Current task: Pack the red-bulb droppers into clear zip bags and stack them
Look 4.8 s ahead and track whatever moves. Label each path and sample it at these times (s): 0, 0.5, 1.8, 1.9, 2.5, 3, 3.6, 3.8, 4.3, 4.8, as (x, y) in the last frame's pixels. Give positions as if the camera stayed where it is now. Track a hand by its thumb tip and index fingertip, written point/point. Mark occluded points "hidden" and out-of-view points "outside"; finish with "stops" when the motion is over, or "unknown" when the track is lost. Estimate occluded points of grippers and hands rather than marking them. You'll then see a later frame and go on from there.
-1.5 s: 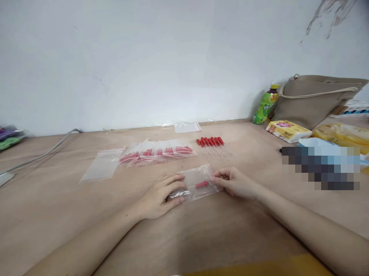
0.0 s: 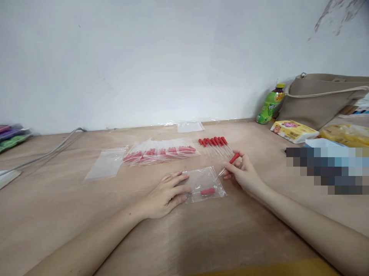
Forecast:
red-bulb dropper: (228, 165) (214, 177) (199, 190) stops
red-bulb dropper: hidden (205, 148) (205, 147) (203, 147) (229, 162) (222, 169) (202, 185) (199, 187) stops
left hand: (185, 197)/(192, 193) (185, 197)/(192, 190) (185, 197)/(194, 188) (186, 199)/(195, 188) (186, 199)/(195, 188) (187, 201)/(194, 180) (187, 201)/(194, 180) (188, 201)/(194, 182) stops
right hand: (224, 161)/(233, 152) (224, 170)/(221, 168) (204, 148)/(204, 148) (198, 146)/(201, 147) (225, 162)/(230, 148) (224, 163)/(228, 160) (216, 183)/(210, 178) (219, 183)/(211, 182) (220, 158)/(220, 159) (206, 146)/(208, 147)

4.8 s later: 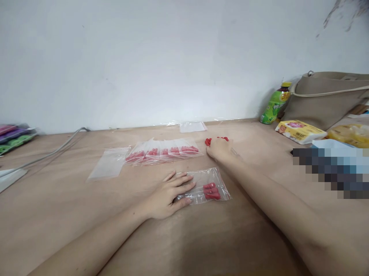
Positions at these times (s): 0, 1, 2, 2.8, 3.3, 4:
red-bulb dropper: (212, 147) (231, 162) (201, 181) (199, 183) stops
red-bulb dropper: hidden hidden hidden (217, 146) (215, 145) (227, 163)
right hand: (209, 146)/(211, 148) (228, 158)/(235, 152) (214, 177)/(208, 171) (213, 145)/(215, 145) (214, 142)/(217, 145) (224, 159)/(229, 153)

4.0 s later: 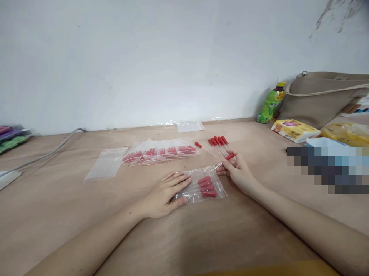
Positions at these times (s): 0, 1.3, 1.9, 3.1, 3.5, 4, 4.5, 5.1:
clear zip bag: (201, 185) (199, 184) (200, 185) (200, 185) (200, 184) (199, 184) (200, 183) (212, 174)
red-bulb dropper: (223, 162) (195, 179) (194, 178) (194, 178) (194, 178) (194, 178) (194, 178) hidden
red-bulb dropper: (205, 150) (205, 150) (206, 148) (212, 170) (207, 172) (209, 170) (239, 153) (231, 162)
left hand: (187, 200)/(194, 180) (187, 200)/(193, 178) (186, 201)/(193, 182) (187, 200)/(193, 178) (187, 200)/(193, 178) (186, 200)/(194, 180) (187, 200)/(192, 179) (178, 182)/(181, 165)
right hand: (221, 158)/(226, 152) (210, 170)/(210, 172) (202, 149)/(205, 144) (214, 172)/(214, 169) (209, 172)/(210, 172) (209, 170)/(212, 170) (247, 142)/(247, 140) (221, 158)/(222, 162)

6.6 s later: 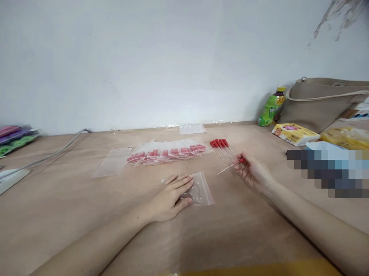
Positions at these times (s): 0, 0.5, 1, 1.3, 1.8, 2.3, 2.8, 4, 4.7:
clear zip bag: (191, 189) (191, 187) (192, 186) (193, 186) (193, 185) (193, 183) (197, 184) (202, 183) (205, 185)
red-bulb dropper: (234, 164) (226, 171) (227, 168) (226, 167) (217, 181) (206, 180) (205, 186) (205, 194) (205, 194)
red-bulb dropper: hidden hidden hidden hidden hidden hidden hidden (219, 149) (223, 143)
left hand: (193, 200)/(198, 180) (189, 195)/(195, 185) (188, 199)/(196, 184) (188, 199)/(196, 184) (189, 198)/(195, 176) (193, 196)/(198, 177) (188, 198)/(196, 187) (188, 198)/(199, 191) (188, 199)/(199, 193)
right hand: (243, 153)/(240, 156) (230, 158)/(229, 164) (232, 157)/(232, 163) (232, 156)/(232, 162) (216, 182)/(214, 181) (212, 181)/(212, 179) (215, 183)/(208, 184) (224, 161)/(226, 162) (218, 142)/(222, 148)

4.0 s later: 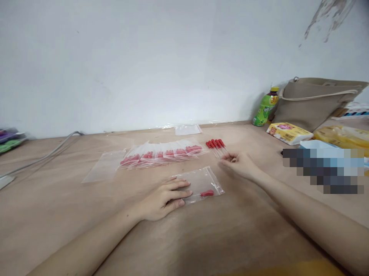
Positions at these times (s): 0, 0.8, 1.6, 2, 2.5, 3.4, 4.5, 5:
red-bulb dropper: (214, 150) (218, 143) (228, 169) (216, 182) (209, 186) (200, 193) stops
red-bulb dropper: (212, 150) (212, 150) (212, 150) (212, 150) (212, 150) (211, 149) (231, 166) (213, 187)
left hand: (183, 202)/(194, 194) (183, 203)/(194, 196) (184, 204)/(193, 187) (184, 204)/(193, 186) (184, 204)/(193, 185) (183, 203)/(185, 197) (185, 205)/(194, 190) (184, 205)/(194, 186)
right hand: (220, 162)/(222, 162) (214, 142)/(218, 149) (227, 166)/(232, 156) (225, 177)/(224, 176) (220, 186)/(219, 183) (211, 149)/(212, 151) (226, 162)/(236, 156) (222, 189)/(219, 185)

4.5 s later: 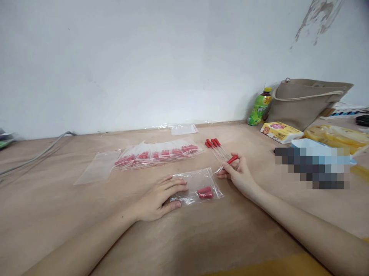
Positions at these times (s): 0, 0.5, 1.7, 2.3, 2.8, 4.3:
red-bulb dropper: (225, 165) (208, 186) (194, 189) stops
red-bulb dropper: (213, 149) (213, 149) (214, 148) (228, 163) (210, 176) (192, 185)
left hand: (180, 204)/(190, 190) (180, 205)/(189, 185) (180, 204)/(190, 188) (180, 204)/(190, 189) (181, 205)/(189, 181) (179, 206)/(189, 185)
right hand: (221, 162)/(230, 155) (217, 188)/(215, 184) (209, 145)/(212, 147) (223, 160)/(236, 146) (216, 171)/(216, 169) (208, 150)/(209, 154)

